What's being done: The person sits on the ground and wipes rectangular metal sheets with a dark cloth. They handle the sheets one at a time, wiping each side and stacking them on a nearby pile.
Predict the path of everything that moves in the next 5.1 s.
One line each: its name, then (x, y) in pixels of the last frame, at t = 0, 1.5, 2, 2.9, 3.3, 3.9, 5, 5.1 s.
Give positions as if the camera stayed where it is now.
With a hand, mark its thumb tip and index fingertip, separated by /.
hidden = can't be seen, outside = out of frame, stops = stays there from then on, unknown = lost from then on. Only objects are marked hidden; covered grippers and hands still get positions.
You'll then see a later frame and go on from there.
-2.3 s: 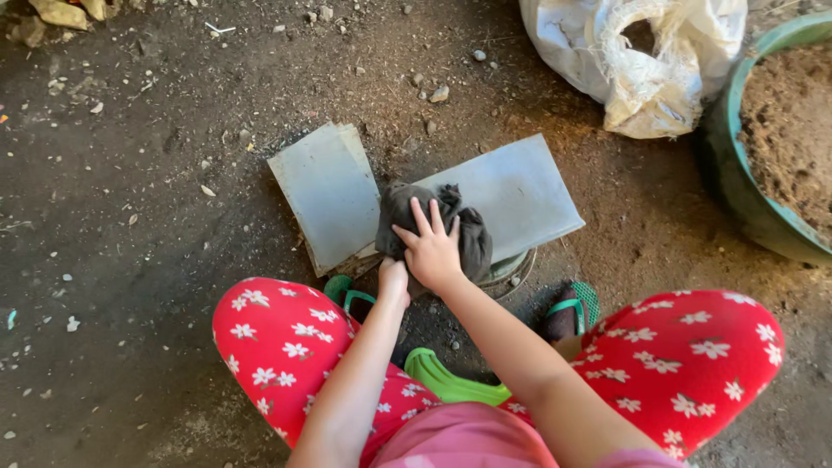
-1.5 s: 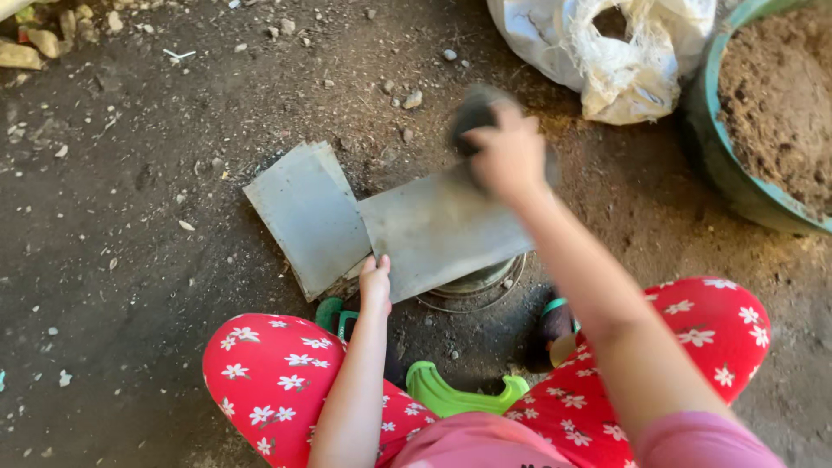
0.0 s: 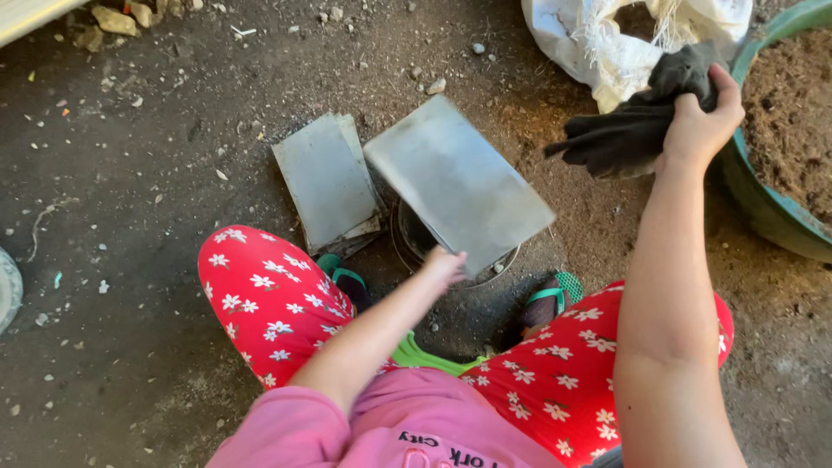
dark cloth: (640, 120) (460, 150) (556, 166) (559, 177) (478, 177) (478, 187) stops
rectangular metal sheet: (458, 185) (451, 201) (447, 190) (453, 180) (379, 92) outside outside outside
left hand: (470, 248)/(465, 245) (386, 213)/(377, 212) (378, 206)/(378, 209) (368, 199)/(367, 191) (310, 181)/(305, 182) (417, 187)/(429, 168) (366, 176)/(369, 171) (359, 179)/(362, 174)
right hand: (685, 92)/(718, 57) (459, 162)/(451, 150) (551, 191)/(540, 173) (574, 146)/(576, 124) (472, 191)/(485, 173) outside outside outside

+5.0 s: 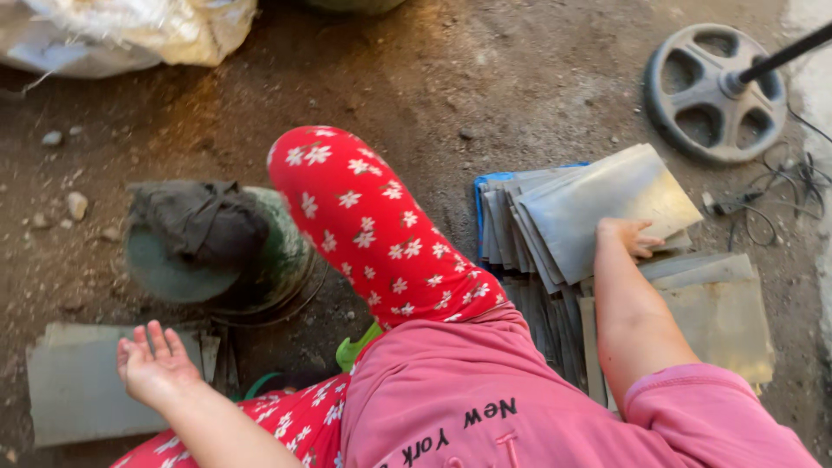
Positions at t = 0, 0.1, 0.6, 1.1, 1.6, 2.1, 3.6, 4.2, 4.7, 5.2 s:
dark cloth: (202, 224) (202, 224) (202, 224) (202, 224) (202, 224) (202, 224) (212, 203) (198, 206) (198, 157) (138, 258)
rectangular metal sheet: (608, 208) (608, 207) (597, 213) (598, 223) (599, 228) hidden hidden hidden hidden hidden
rectangular metal sheet: (104, 390) (104, 390) (104, 390) (104, 390) (104, 390) (104, 390) (115, 392) (81, 388) (71, 300) (196, 255)
left hand: (126, 345)/(122, 338) (126, 355)/(123, 348) (142, 369)/(142, 362) (164, 369)/(164, 365) (174, 358)/(168, 355) (207, 353)/(207, 350) (177, 442)/(178, 429) (120, 435)/(117, 431) (91, 427)/(87, 414) (151, 354)/(161, 339)
right hand: (628, 212)/(656, 228) (594, 197)/(638, 195) (558, 217)/(604, 235) (540, 192)/(547, 175) (559, 190)/(576, 177) (224, 149)/(191, 135) (201, 256)/(177, 232) (196, 264)/(153, 225) (179, 145)/(147, 113) (145, 255)/(89, 240)

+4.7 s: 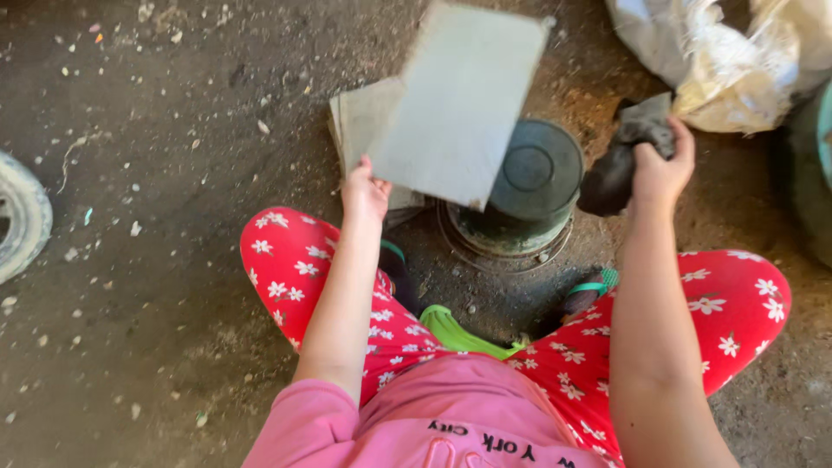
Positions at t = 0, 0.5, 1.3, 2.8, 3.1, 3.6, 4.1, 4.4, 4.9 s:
dark cloth: (627, 156) (528, 149) (669, 113) (697, 170) (734, 90) (806, 126) (772, 163) (780, 156) (751, 159)
rectangular metal sheet: (458, 104) (509, 174) (519, 202) (510, 178) (519, 178) (519, 178) (519, 178) (511, 177) (494, 126)
left hand: (363, 153)/(369, 146) (419, 170)/(428, 170) (438, 200)/(439, 199) (432, 167)/(414, 154) (585, 103)/(590, 123) (769, 21)/(831, 64) (763, 117)/(755, 123) (595, 204)/(603, 183) (484, 0)/outside
right hand: (638, 140)/(666, 107) (536, 155)/(540, 112) (655, 108)/(658, 75) (687, 165)/(706, 122) (731, 117)/(781, 51) (822, 124)/outside (823, 142)/outside (823, 142)/outside (813, 130)/(822, 96)

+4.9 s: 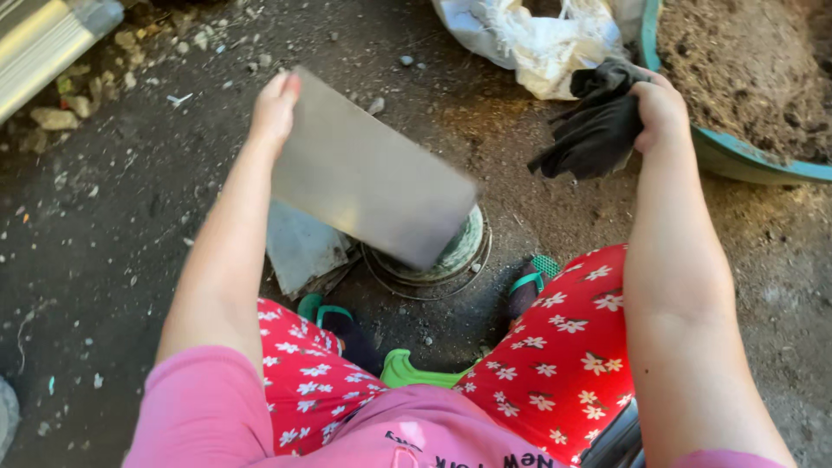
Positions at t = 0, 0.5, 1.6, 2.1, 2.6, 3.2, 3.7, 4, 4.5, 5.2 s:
dark cloth: (595, 120) (411, 164) (385, 194) (534, 176) (289, 119) (512, 144) (530, 169) (567, 161) (552, 167) (536, 177)
rectangular metal sheet: (370, 172) (414, 230) (422, 228) (415, 228) (387, 172) (395, 186) (387, 152) (382, 197) (344, 192) (344, 190)
left hand: (304, 77)/(305, 73) (315, 225)/(328, 228) (322, 245)/(333, 241) (316, 246)/(327, 242) (295, 190)/(299, 195) (303, 215)/(307, 215) (321, 209)/(318, 213) (386, 273)/(390, 267) (327, 249)/(336, 255) (331, 227)/(334, 234)
right hand: (625, 80)/(620, 50) (426, 151)/(408, 131) (394, 211)/(375, 185) (524, 163)/(524, 140) (339, 162)/(293, 113) (518, 117)/(521, 87) (546, 143)/(554, 117) (593, 135)/(600, 110) (584, 138)/(586, 121) (559, 163)/(561, 139)

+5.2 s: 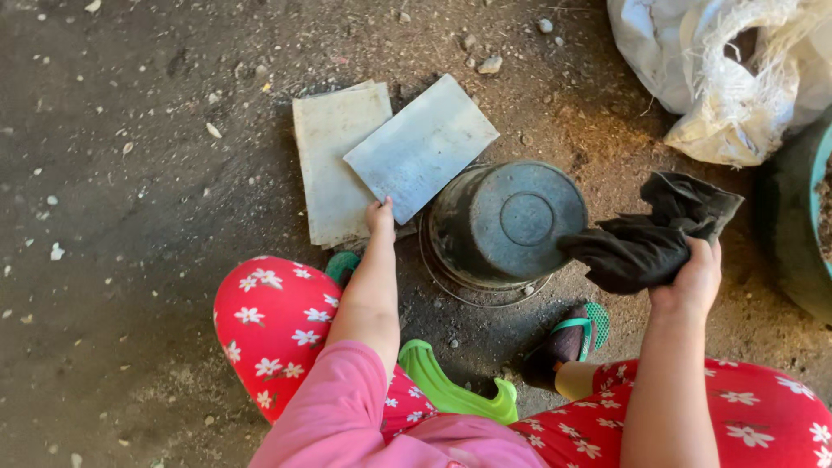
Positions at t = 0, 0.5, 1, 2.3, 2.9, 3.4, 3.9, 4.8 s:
dark cloth: (650, 237) (686, 248) (648, 448) (623, 179) (818, 239) outside outside (595, 203)
rectangular metal sheet: (420, 147) (402, 94) (502, 211) (497, 228) (515, 213) (508, 218) (500, 180) (504, 247)
left hand: (389, 181)/(385, 187) (355, 150)/(350, 151) (416, 225)/(415, 224) (407, 251)/(405, 244) (454, 304)/(443, 301) (580, 214)/(611, 185) (556, 74)/(531, 70) (405, 226)/(400, 234)
right hand: (688, 238)/(700, 213) (696, 216)/(691, 193) (545, 187)/(553, 149) (527, 179)/(521, 160) (745, 184)/(764, 148) outside unknown

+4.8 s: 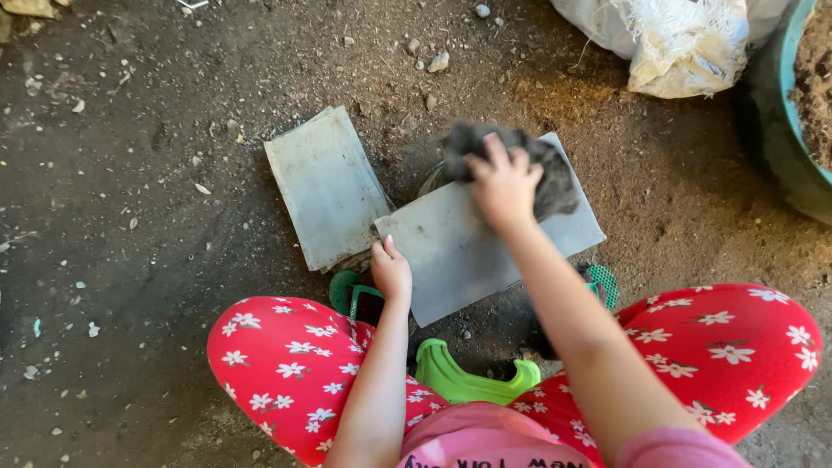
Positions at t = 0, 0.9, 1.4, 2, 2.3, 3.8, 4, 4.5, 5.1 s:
dark cloth: (514, 169) (509, 184) (634, 137) (408, 188) (638, 137) (542, 275) stops
rectangular metal sheet: (487, 230) (454, 213) (465, 206) (500, 173) (504, 188) (531, 126) (743, 185) outside outside
left hand: (388, 232)/(387, 241) (363, 239)/(363, 252) (376, 237)/(382, 234) (409, 213)/(404, 198) (426, 222)/(422, 211) (409, 214)/(429, 200) (412, 204)/(434, 184) (375, 184)/(381, 183) (368, 188)/(368, 184)
right hand: (481, 182)/(470, 160) (485, 211)/(480, 179) (606, 128)/(613, 92) (440, 207)/(409, 182) (619, 113)/(623, 67) (587, 192)/(579, 171) (805, 278)/(796, 258) outside outside

